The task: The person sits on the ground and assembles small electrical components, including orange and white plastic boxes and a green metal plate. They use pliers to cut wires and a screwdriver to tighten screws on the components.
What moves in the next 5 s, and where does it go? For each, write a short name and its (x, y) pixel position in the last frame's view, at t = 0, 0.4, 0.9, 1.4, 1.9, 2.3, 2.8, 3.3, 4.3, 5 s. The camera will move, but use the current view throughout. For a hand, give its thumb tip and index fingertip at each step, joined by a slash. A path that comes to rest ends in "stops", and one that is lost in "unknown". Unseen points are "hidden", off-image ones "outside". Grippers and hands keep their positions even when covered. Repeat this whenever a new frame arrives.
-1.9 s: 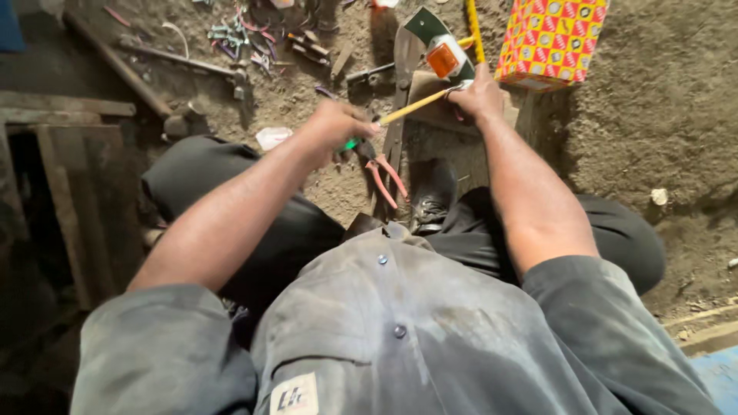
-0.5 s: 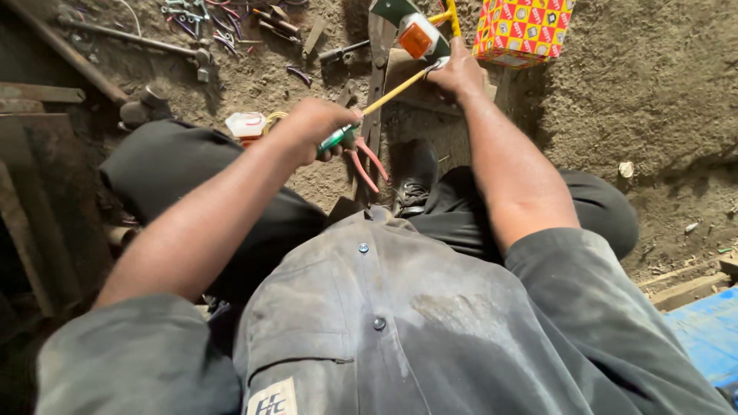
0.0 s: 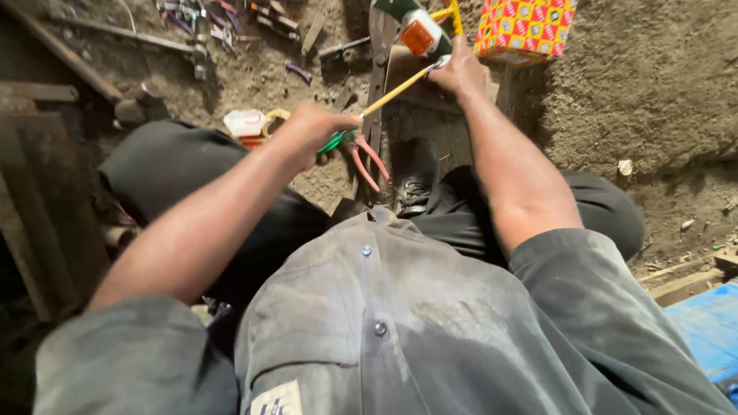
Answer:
green-handled screwdriver with yellow shaft: (378, 105) (378, 104) (378, 92) (371, 3) (377, 62) (387, 102) (383, 104) (375, 97) (367, 84) (370, 83)
green metal plate with orange and red lights: (424, 31) (426, 29) (429, 35) outside (474, 83) (464, 78) (461, 78) (442, 49) (431, 44) (431, 45)
left hand: (362, 112)/(354, 117) (360, 111)/(354, 120) (359, 112)/(350, 92) (329, 68)/(320, 44) (350, 99)/(341, 80) (365, 126)/(360, 115) (362, 126)/(357, 117) (352, 108)/(353, 116) (341, 85)/(340, 88) (349, 95)/(345, 103)
right hand: (426, 69)/(453, 41) (429, 69)/(454, 44) (428, 75)/(465, 55) outside (449, 50)/(484, 9) (435, 49)/(466, 29) (433, 56)/(454, 32) (420, 57)/(443, 13) (415, 49)/(436, 31) (415, 49)/(435, 29)

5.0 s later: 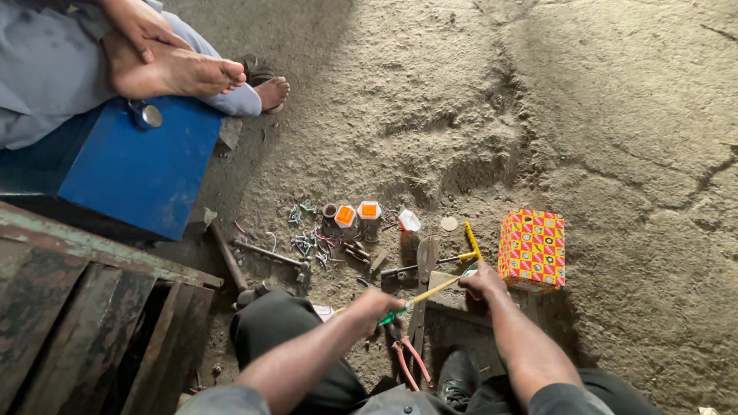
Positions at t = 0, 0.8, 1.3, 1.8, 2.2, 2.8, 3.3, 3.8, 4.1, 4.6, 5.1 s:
green-handled screwdriver with yellow shaft: (421, 297) (417, 297) (419, 295) (420, 297) (423, 283) (423, 305) (428, 313) (427, 317) (424, 307) (421, 303) (416, 316)
green metal plate with orange and red lights: (472, 280) (470, 279) (471, 280) (473, 282) (471, 279) (472, 278) (483, 296) (479, 294) (477, 291) (474, 285) (477, 295)
left hand: (404, 303)/(401, 310) (397, 303)/(393, 306) (398, 294)/(397, 300) (399, 296)/(399, 303) (400, 297)/(398, 297) (402, 316)/(402, 319) (415, 327)/(412, 325) (412, 330)/(412, 320) (398, 319)/(399, 318) (401, 309)/(400, 307) (400, 320)/(399, 321)

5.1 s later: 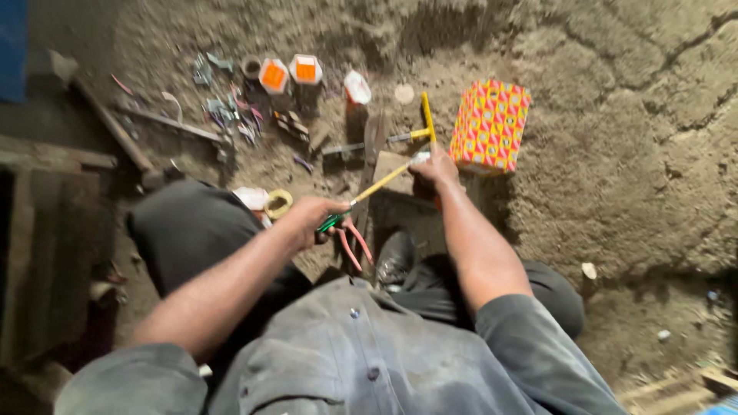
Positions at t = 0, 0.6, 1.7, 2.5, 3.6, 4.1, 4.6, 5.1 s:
green-handled screwdriver with yellow shaft: (364, 195) (368, 188) (363, 173) (377, 158) (293, 89) (317, 83) (323, 99) (325, 110)
green metal plate with orange and red lights: (427, 171) (432, 175) (420, 158) (484, 80) (394, 78) (422, 70) (420, 79) (419, 83)
left hand: (347, 199)/(346, 200) (353, 196)/(350, 196) (345, 174)/(344, 187) (310, 216)/(336, 206) (255, 145)/(250, 126) (299, 159)/(293, 132) (288, 154)/(281, 146) (281, 155)/(269, 141)
right hand: (407, 164)/(427, 147) (412, 165)/(432, 147) (402, 157)/(420, 137) (448, 28)/outside (382, 29)/outside (410, 23)/outside (404, 36)/outside (411, 30)/outside

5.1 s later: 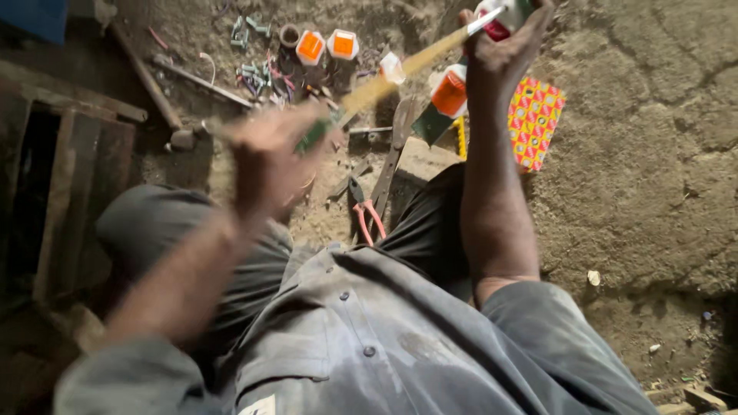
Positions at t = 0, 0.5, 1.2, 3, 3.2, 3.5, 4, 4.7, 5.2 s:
green-handled screwdriver with yellow shaft: (378, 88) (382, 121) (381, 102) (369, 133) (376, 129) (372, 90) (383, 103) (303, 219) (303, 219)
green metal plate with orange and red lights: (464, 71) (461, 76) (458, 76) (460, 94) (460, 88) (459, 78) (465, 74) (452, 90) (357, 115)
left hand: (330, 126)/(321, 110) (343, 146)/(337, 132) (334, 150)/(333, 133) (330, 156)/(331, 153) (334, 163)/(338, 153) (339, 142)/(332, 130) (336, 145)/(331, 127) (362, 125)/(371, 135) (380, 130)/(346, 106)
right hand: (464, 18)/outside (448, 26)/outside (455, 20)/outside (474, 38)/(502, 35) unknown

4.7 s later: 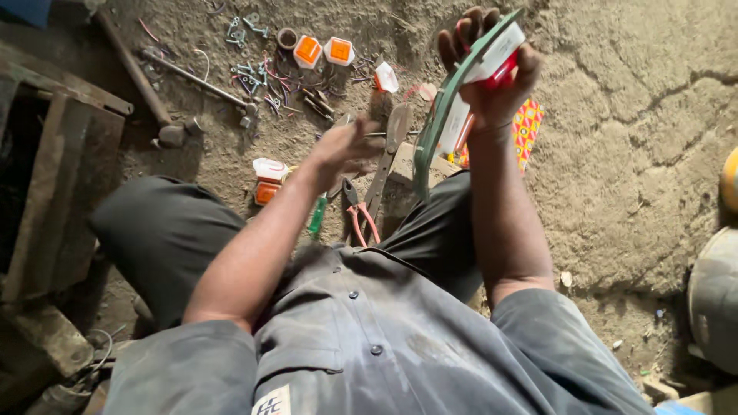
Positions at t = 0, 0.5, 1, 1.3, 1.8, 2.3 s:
green metal plate with orange and red lights: (459, 95) (356, 118) (344, 174) (340, 174) (334, 172) (375, 162)
left hand: (364, 127)/(369, 138) (378, 133)/(345, 110) (360, 168)/(340, 165) (347, 163)/(331, 170) (357, 177)/(362, 169) (371, 141)/(375, 142)
right hand: (527, 49)/(493, 10) (403, 84)/(407, 76) (357, 193)/(355, 173) (353, 200)/(369, 195) (357, 186)/(359, 181) (384, 136)/(370, 147)

